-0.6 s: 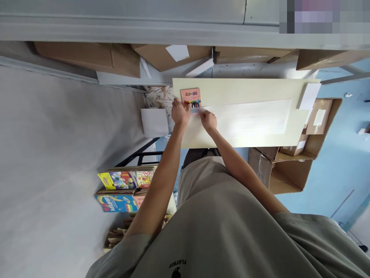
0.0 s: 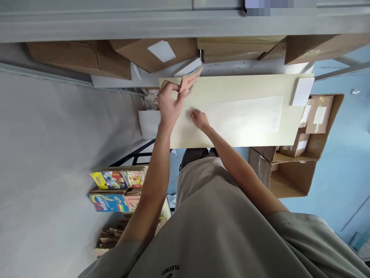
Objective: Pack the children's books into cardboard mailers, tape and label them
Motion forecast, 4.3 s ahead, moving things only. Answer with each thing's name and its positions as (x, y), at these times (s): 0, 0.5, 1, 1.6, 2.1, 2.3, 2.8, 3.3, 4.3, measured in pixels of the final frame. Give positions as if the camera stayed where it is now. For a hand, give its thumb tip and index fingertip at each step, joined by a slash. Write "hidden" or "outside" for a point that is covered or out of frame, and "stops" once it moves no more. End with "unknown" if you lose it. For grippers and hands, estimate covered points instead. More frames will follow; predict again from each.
small pink children's book: (190, 80) (249, 115) (265, 116) (264, 117) (259, 118) (258, 117) (259, 118) (261, 117) (254, 120)
translucent white foam wrap sheet: (228, 118) (216, 121) (216, 121) (216, 122) (215, 123) (212, 122) (212, 121) (211, 118) (206, 115)
left hand: (183, 90)/(179, 92) (250, 111)/(243, 117) (263, 114)/(258, 118) (258, 116)/(256, 118) (254, 117)/(254, 118) (253, 119)/(253, 118) (259, 121)/(252, 114) (261, 131)/(262, 122) (255, 129)/(254, 131)
right hand: (192, 113)/(191, 117) (272, 109)/(265, 115) (275, 114)/(267, 118) (279, 117)/(278, 119) (270, 120)/(266, 122) (263, 120)/(260, 121) (269, 107)/(270, 106) (265, 107)/(271, 108) (253, 113)/(257, 106)

